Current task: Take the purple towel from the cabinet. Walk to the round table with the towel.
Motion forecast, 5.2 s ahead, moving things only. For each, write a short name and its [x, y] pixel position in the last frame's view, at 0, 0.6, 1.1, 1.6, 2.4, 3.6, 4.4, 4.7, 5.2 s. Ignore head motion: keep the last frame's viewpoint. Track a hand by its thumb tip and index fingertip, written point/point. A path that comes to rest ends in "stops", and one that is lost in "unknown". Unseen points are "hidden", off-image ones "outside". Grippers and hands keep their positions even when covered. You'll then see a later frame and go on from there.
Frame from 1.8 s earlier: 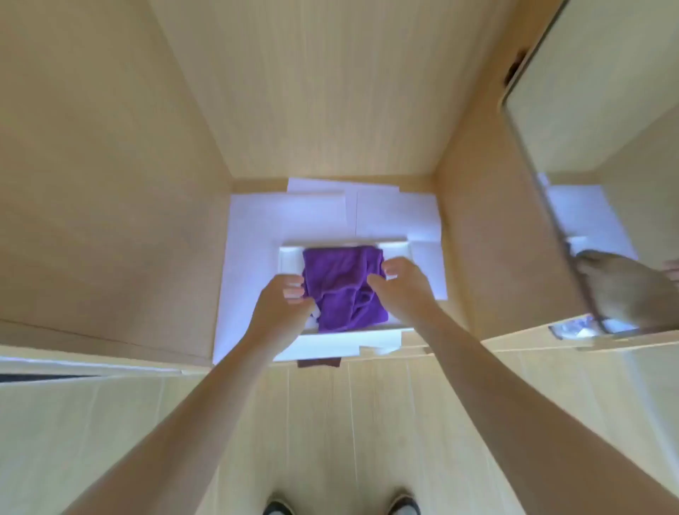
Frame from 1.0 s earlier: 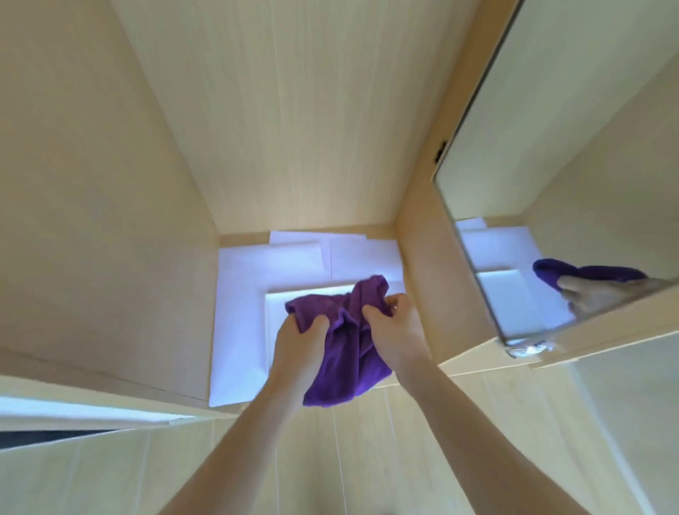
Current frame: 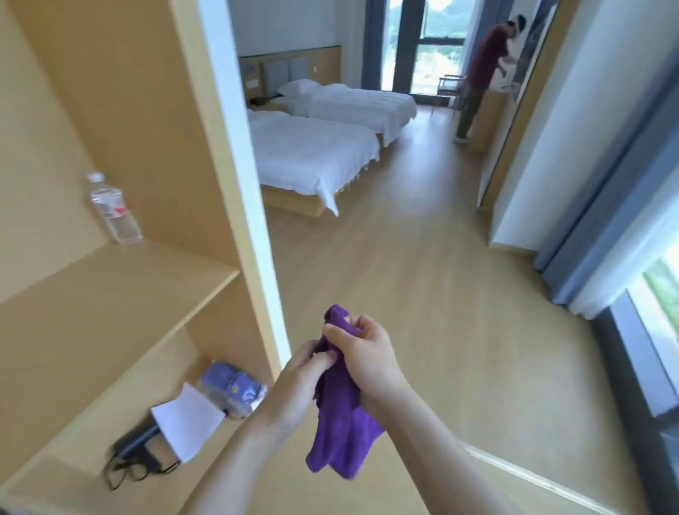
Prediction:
purple towel: [339, 401] [387, 216] [372, 140] [324, 133] [278, 106] [208, 99] [168, 100] [151, 101] [123, 119]
left hand: [340, 355]/[349, 354] [365, 196]/[369, 203] [345, 125]/[349, 133] [300, 122]/[304, 128] [259, 101]/[263, 109] [214, 95]/[204, 94] [156, 94]/[160, 96] [146, 99]/[142, 102] [124, 124]/[118, 122]
right hand: [322, 331]/[335, 336] [390, 189]/[396, 190] [382, 121]/[387, 123] [325, 120]/[328, 120] [281, 97]/[282, 99] [202, 100]/[203, 102] [162, 101]/[161, 104] [145, 100]/[147, 105] [125, 121]/[126, 118]

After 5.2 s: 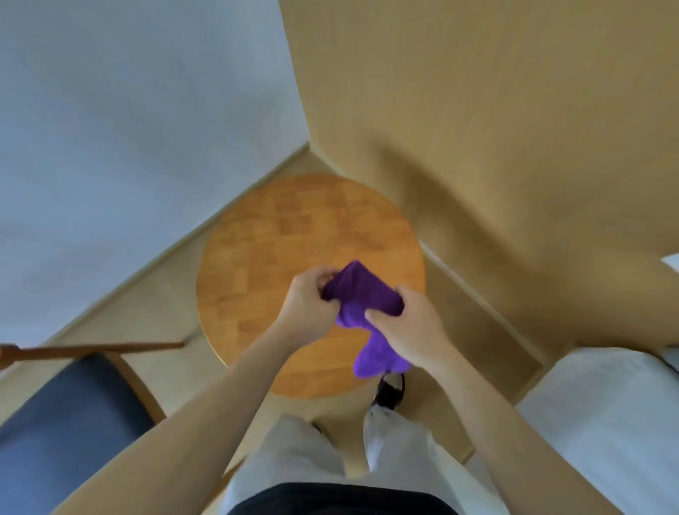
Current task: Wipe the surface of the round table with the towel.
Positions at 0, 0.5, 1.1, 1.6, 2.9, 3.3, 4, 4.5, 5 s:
purple towel: [366, 303] [361, 262] [350, 233] [349, 222] [354, 200] [326, 216] [378, 222] [371, 222] [373, 220]
left hand: [328, 306]/[345, 282] [303, 265]/[301, 252] [283, 272]/[279, 245] [281, 270]/[278, 244] [290, 266]/[277, 247] [288, 266]/[276, 247] [332, 240]/[325, 224] stops
right hand: [368, 311]/[388, 312] [327, 293]/[327, 287] [304, 226]/[314, 204] [312, 237]/[312, 209] [335, 226]/[324, 205] [296, 248]/[289, 224] [358, 237]/[363, 211] [340, 234]/[339, 213] [343, 232]/[340, 210]

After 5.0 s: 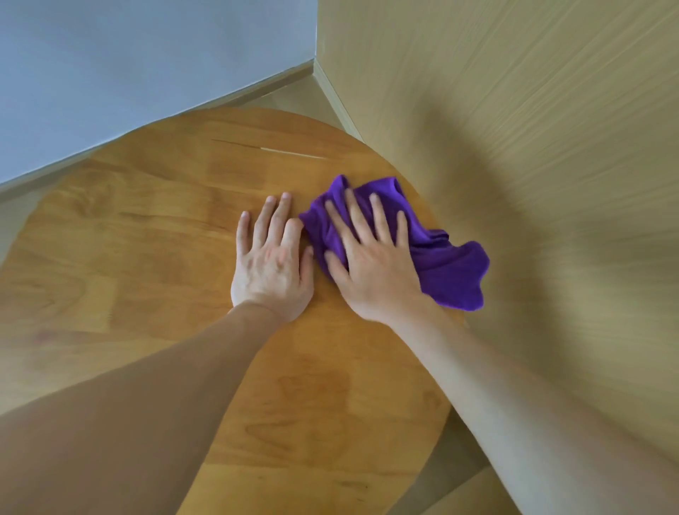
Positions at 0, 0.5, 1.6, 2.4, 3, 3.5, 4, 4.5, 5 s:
purple towel: [395, 242] [403, 236] [423, 273] [413, 363] [393, 390] [413, 343] [425, 344] [428, 361] [432, 370]
left hand: [304, 249]/[299, 223] [311, 250]/[299, 220] [312, 250]/[301, 216] [292, 435]/[328, 301] [290, 432]/[330, 304] [288, 431]/[330, 306] [285, 429]/[332, 301] stops
right hand: [332, 249]/[337, 202] [345, 233]/[356, 188] [364, 253]/[385, 213] [348, 374]/[359, 323] [335, 386]/[353, 337] [358, 316]/[388, 276] [379, 306]/[414, 275] [398, 315]/[436, 289] [410, 335]/[441, 303]

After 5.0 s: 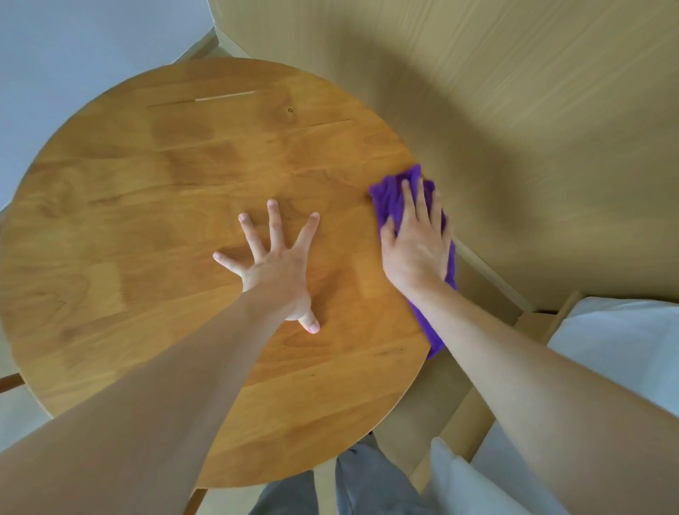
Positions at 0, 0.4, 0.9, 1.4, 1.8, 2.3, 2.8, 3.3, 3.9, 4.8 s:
purple towel: [419, 242] [399, 265] [395, 273] [395, 268] [400, 299] [376, 358] [363, 350] [370, 315] [364, 324] [383, 330]
left hand: [319, 333]/[315, 212] [319, 334]/[315, 212] [318, 333]/[312, 214] [320, 331]/[313, 217] [285, 405]/[272, 281] [284, 408]/[276, 282] stops
right hand: [391, 219]/[407, 184] [367, 281]/[367, 240] [346, 289]/[350, 248] [336, 266]/[349, 226] [366, 309]/[384, 264] [325, 379]/[333, 328] [307, 375]/[313, 324] [306, 326]/[319, 275] [291, 345]/[303, 289] [341, 323]/[355, 281]

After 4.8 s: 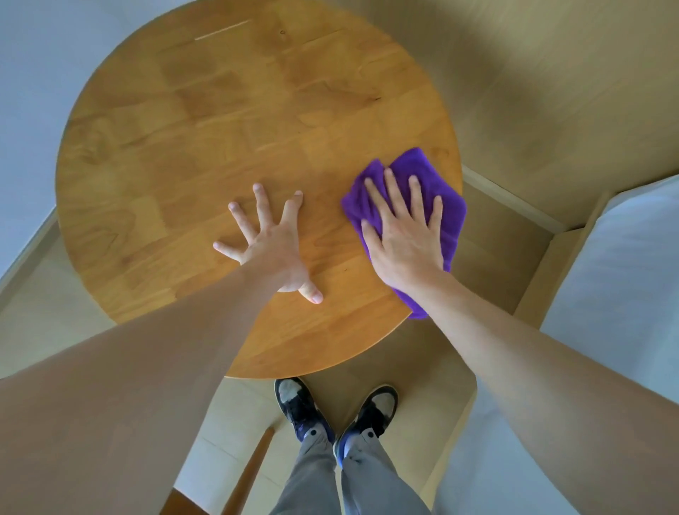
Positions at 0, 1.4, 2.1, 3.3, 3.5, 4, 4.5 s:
purple towel: [408, 221] [363, 257] [317, 296] [301, 316] [314, 313] [304, 327] [295, 326]
left hand: [324, 306]/[301, 195] [231, 353]/[189, 251] stops
right hand: [367, 221]/[374, 180] [290, 254]/[292, 214] [241, 314]/[237, 265] [230, 328]/[226, 277] [282, 346]/[266, 300] [270, 356]/[256, 313] [248, 357]/[237, 315]

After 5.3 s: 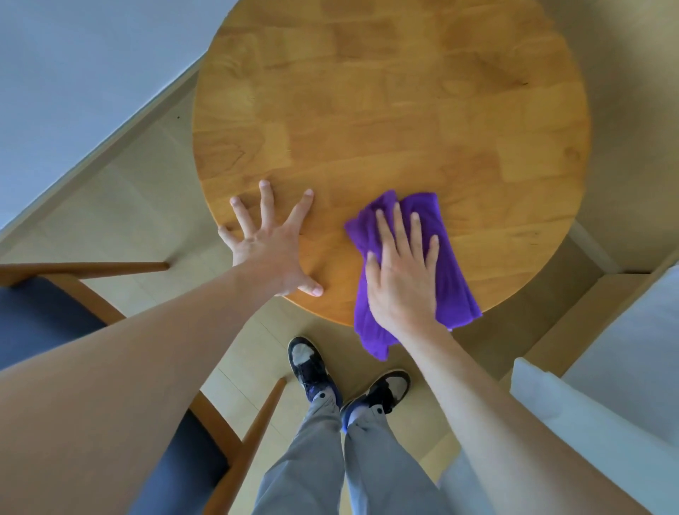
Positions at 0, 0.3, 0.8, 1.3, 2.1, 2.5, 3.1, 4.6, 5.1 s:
purple towel: [412, 271] [381, 281] [378, 276] [384, 271] [327, 256] [303, 258] [295, 231] [276, 203] [259, 181]
left hand: [322, 293]/[309, 187] [316, 288]/[310, 187] [319, 291]/[306, 187] [322, 295]/[304, 188] [276, 268]/[233, 195] [274, 310]/[236, 245] [328, 222]/[278, 187] [311, 189]/[265, 162] [289, 167]/[248, 139]
right hand: [374, 255]/[384, 216] [325, 287]/[319, 248] [323, 257]/[327, 213] [337, 248]/[346, 203] [247, 202]/[256, 162] [272, 254]/[263, 212] [313, 205]/[269, 163] [336, 130]/[309, 96] [335, 127]/[308, 96]

